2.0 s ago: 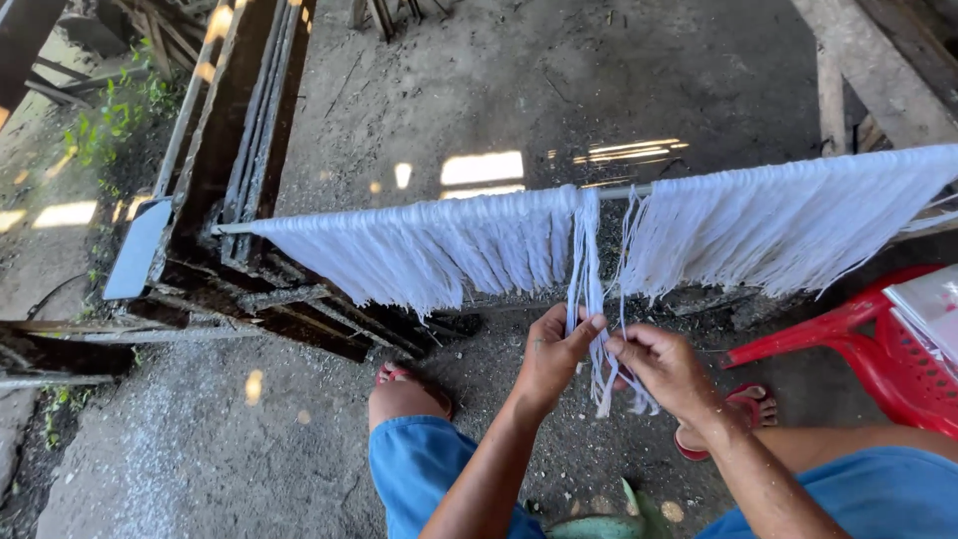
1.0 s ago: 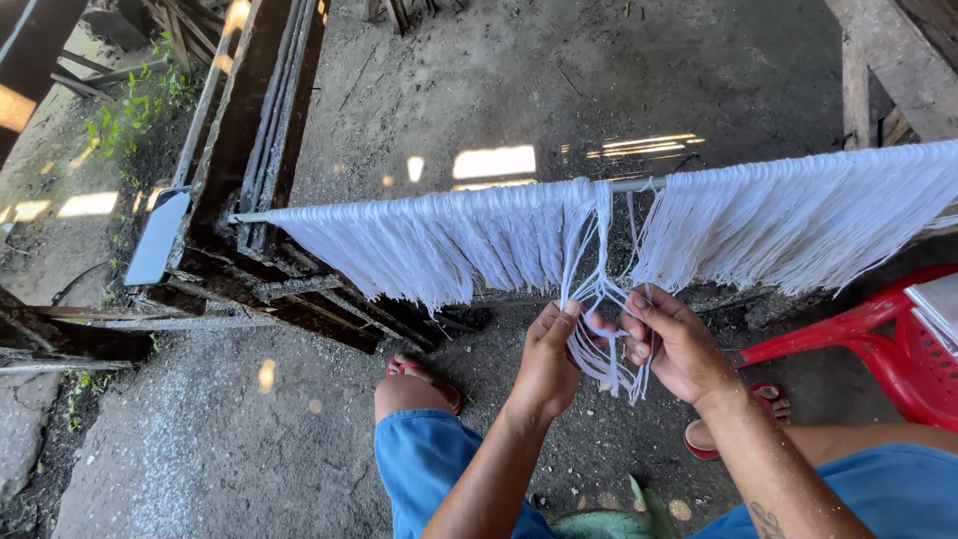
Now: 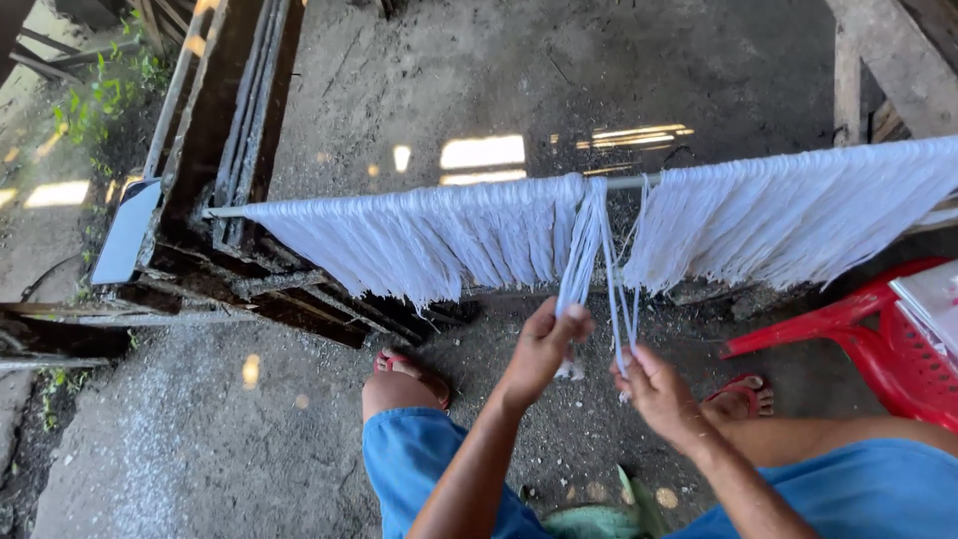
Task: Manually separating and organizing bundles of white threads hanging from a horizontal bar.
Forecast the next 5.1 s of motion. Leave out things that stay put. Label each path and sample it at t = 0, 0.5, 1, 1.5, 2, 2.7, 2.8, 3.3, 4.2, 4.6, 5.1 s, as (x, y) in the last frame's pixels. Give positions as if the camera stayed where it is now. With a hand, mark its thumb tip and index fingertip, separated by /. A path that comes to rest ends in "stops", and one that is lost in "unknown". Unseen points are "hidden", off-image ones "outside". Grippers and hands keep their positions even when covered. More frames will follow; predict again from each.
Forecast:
small bundle of white threads: (585, 265) (587, 273) (582, 275) (575, 276) (583, 278) (576, 280) (584, 273) (588, 277) (592, 283) (605, 266) (599, 277)
left hand: (577, 308)/(587, 319) (606, 322)/(601, 328) (590, 317)/(591, 327) (570, 318)/(572, 331) (595, 322)/(592, 337) (583, 329)/(585, 344) (597, 330)/(589, 342) (617, 315)/(600, 334) (612, 345)/(602, 359) (550, 324)/(557, 326) (563, 334)/(564, 338)
right hand: (629, 353)/(611, 369) (597, 309)/(593, 307) (597, 328)/(596, 327) (643, 304)/(638, 306) (614, 341)/(607, 345) (623, 281)/(629, 284) (609, 297)/(602, 293) (603, 303)/(603, 309) (588, 306)/(586, 314) (623, 308)/(611, 309) (614, 319)/(604, 321)

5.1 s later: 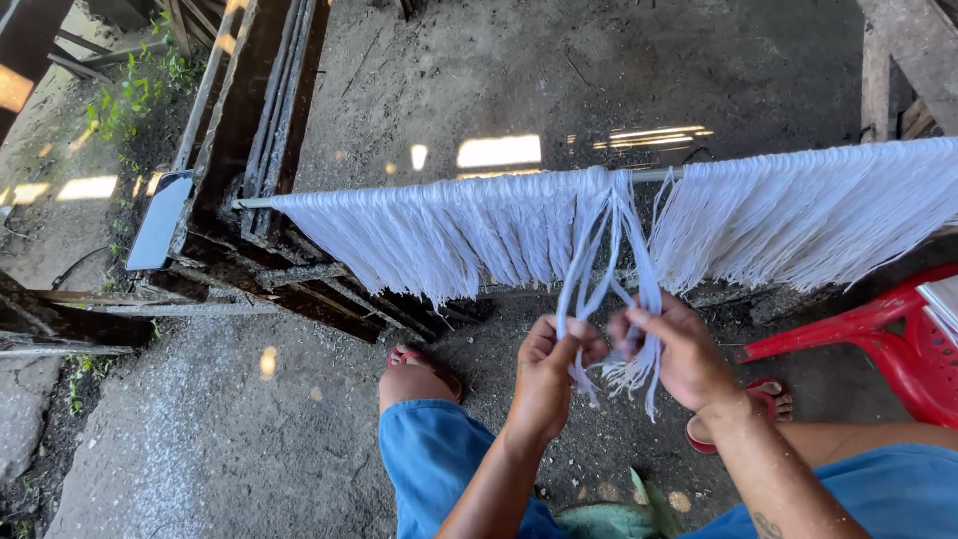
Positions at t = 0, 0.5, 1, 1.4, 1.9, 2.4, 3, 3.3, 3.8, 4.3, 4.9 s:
left hand: (582, 325)/(583, 329) (605, 344)/(600, 346) (581, 340)/(580, 350) (571, 331)/(571, 336) (596, 336)/(589, 341) (626, 308)/(623, 316) (591, 318)/(600, 328) (596, 329)/(602, 337) (586, 317)/(586, 327) (547, 306)/(558, 317) (598, 296)/(600, 306)
right hand: (633, 312)/(624, 314) (608, 320)/(603, 320) (638, 311)/(630, 307) (644, 289)/(647, 296) (599, 297)/(598, 296) (620, 296)/(619, 301) (643, 286)/(647, 292) (639, 291)/(633, 288) (601, 302)/(606, 307) (654, 301)/(653, 306) (631, 313)/(635, 318)

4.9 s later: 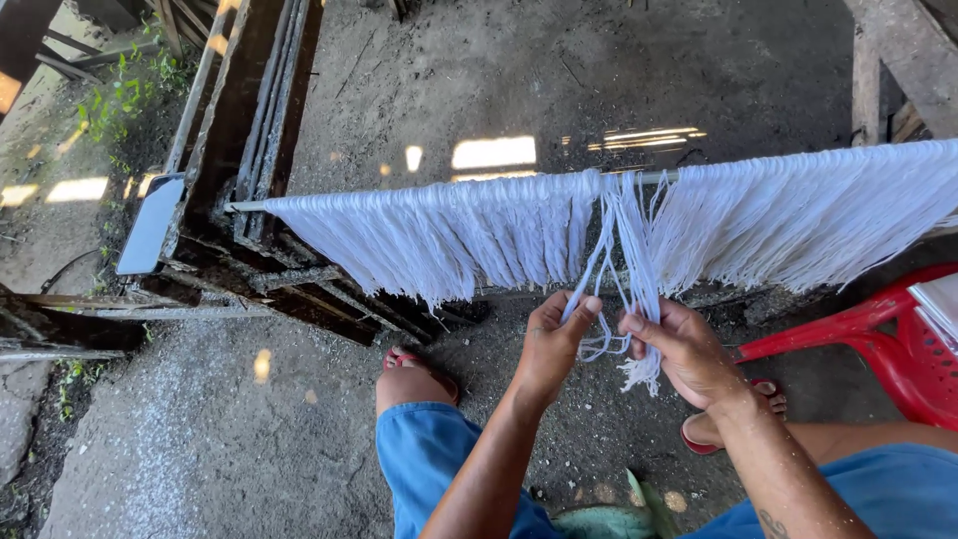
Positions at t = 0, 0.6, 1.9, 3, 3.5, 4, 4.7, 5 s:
small bundle of white threads: (635, 271) (625, 253) (630, 251) (625, 280) (635, 273) (646, 263) (726, 249) hidden
left hand: (595, 300)/(597, 310) (591, 316)/(593, 333) (587, 369)/(591, 390) (585, 363)/(579, 373) (582, 364)/(583, 377) (585, 347)/(594, 372) (576, 269)/(573, 257) (584, 194)/(584, 165)
right hand: (627, 317)/(631, 322) (643, 288)/(645, 273) (650, 284)/(659, 287) (612, 330)/(605, 332) (618, 326)/(621, 333) (651, 304)/(655, 310) (750, 339)/(769, 334) (611, 226)/(606, 205)

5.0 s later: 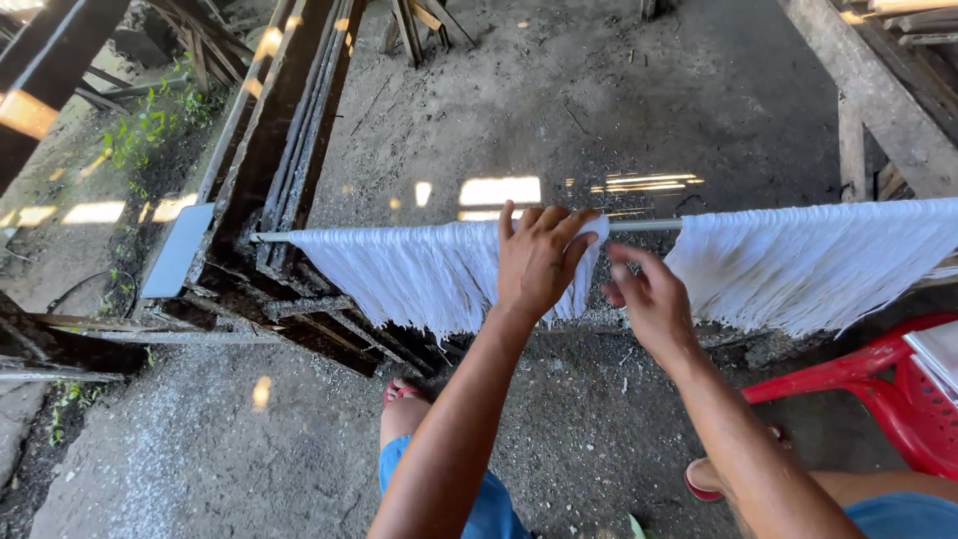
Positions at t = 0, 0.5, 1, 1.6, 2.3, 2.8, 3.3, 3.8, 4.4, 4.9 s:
small bundle of white threads: hidden hidden (592, 240) (613, 270) (632, 271) (645, 299) (636, 294) (648, 282) (643, 306) (649, 305)
left hand: (592, 238)/(593, 212) (572, 241)/(592, 212) (574, 239)/(585, 213) (581, 252)/(579, 226) (586, 255)/(578, 224) (595, 319)/(579, 315) (610, 342)/(614, 348) (591, 343)/(613, 362) (647, 313)/(639, 316) (626, 309)/(633, 318)
right hand: (618, 269)/(613, 250) (599, 248)/(598, 241) (661, 240)/(660, 238) (649, 243)/(643, 242) (614, 281)/(617, 299) (641, 351)/(625, 345) (613, 330)/(628, 362) (629, 310)/(628, 325) (652, 317)/(650, 318) (666, 303)/(662, 308)

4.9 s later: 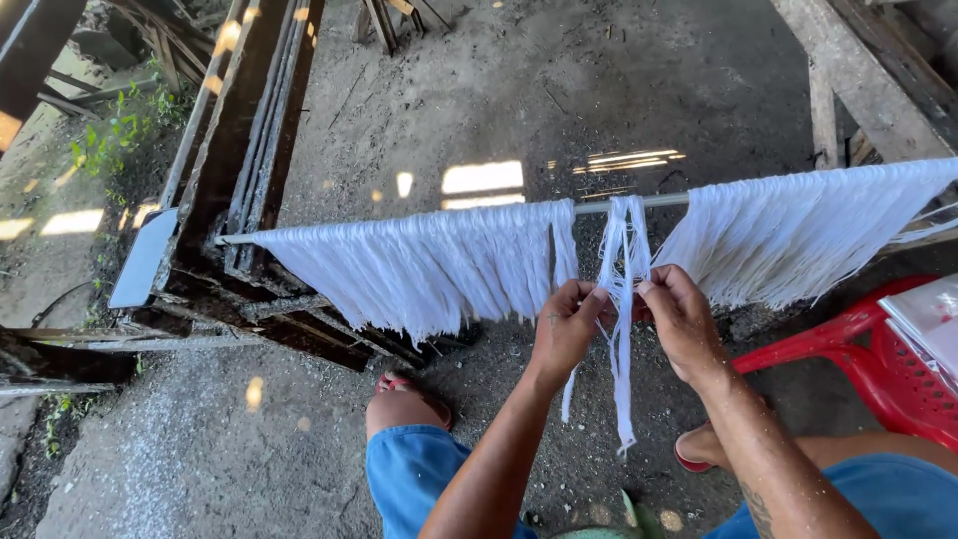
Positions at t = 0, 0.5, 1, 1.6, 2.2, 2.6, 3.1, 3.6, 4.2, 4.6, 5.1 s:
small bundle of white threads: (623, 284) (617, 276) (618, 287) (605, 280) (605, 268) (594, 259) (584, 265) (598, 276) (618, 283) (617, 293) (606, 286)
left hand: (600, 290)/(607, 299) (617, 256)/(617, 271) (590, 254)/(603, 271) (581, 265)/(594, 283) (597, 301)/(620, 336) (579, 296)/(604, 336) (572, 299)/(599, 339) (580, 336)/(607, 374) (639, 321)/(629, 320) (633, 331)/(620, 335) (592, 320)/(601, 314)
right hand: (640, 281)/(637, 287) (631, 241)/(628, 239) (632, 250)/(630, 260) (619, 246)/(632, 253) (613, 264)/(620, 281) (601, 253)/(603, 266) (591, 238)/(599, 255) (601, 277)/(602, 284) (621, 348)/(617, 375) (636, 316)/(633, 320) (649, 306)/(645, 312)

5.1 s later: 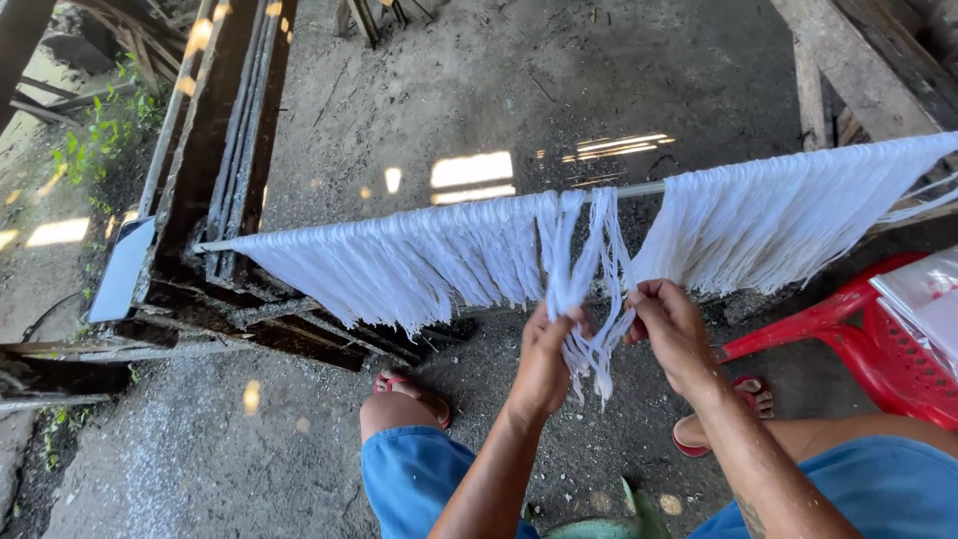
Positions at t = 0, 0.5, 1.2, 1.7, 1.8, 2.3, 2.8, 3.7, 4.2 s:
small bundle of white threads: (591, 274) (587, 273) (604, 284) (592, 285) (592, 286) (590, 281) (598, 289) (585, 292) (573, 294)
left hand: (577, 309)/(587, 303) (581, 310)/(592, 322) (608, 346)/(620, 374) (612, 341)/(601, 353) (617, 345)/(605, 357) (602, 356)/(593, 360) (620, 348)/(618, 356) (605, 354)/(592, 359) (576, 359)/(578, 373)
right hand: (635, 293)/(632, 298) (629, 277)/(634, 306) (630, 290)/(628, 292) (614, 364)/(610, 351) (612, 338)/(604, 330) (630, 344)/(634, 350) (611, 366)/(620, 369) (603, 340)/(600, 342) (633, 320)/(637, 331)

